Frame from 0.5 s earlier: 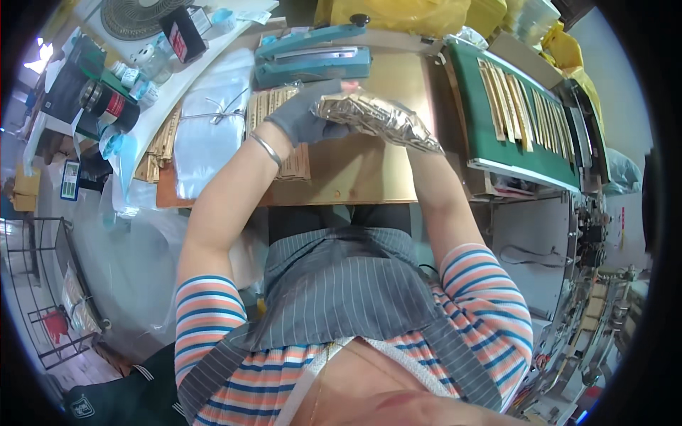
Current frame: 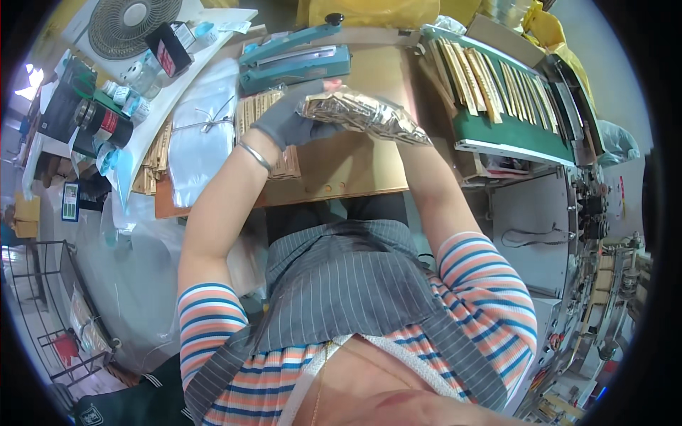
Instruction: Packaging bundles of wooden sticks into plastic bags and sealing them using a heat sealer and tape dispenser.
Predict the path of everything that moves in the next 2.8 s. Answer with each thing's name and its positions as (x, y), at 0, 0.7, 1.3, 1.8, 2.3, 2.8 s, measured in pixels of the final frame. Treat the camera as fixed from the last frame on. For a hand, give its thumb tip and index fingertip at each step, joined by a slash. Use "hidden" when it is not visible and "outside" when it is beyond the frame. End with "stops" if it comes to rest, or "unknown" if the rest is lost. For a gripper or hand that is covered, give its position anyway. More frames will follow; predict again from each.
clear plastic bag of paper-wrapped wooden sticks: (363, 114) (351, 121) (344, 135) (345, 135) (350, 147) (347, 139)
left hand: (333, 82)/(343, 89) (341, 132)/(340, 111) (343, 156)/(340, 134) (356, 165)/(315, 112) (350, 127)/(334, 111) (364, 180)/(364, 165)
right hand: (343, 99)/(330, 99) (356, 140)/(356, 128) (376, 150)/(383, 131) (375, 149)/(380, 137) (368, 127)/(361, 122) (365, 119)/(365, 127)

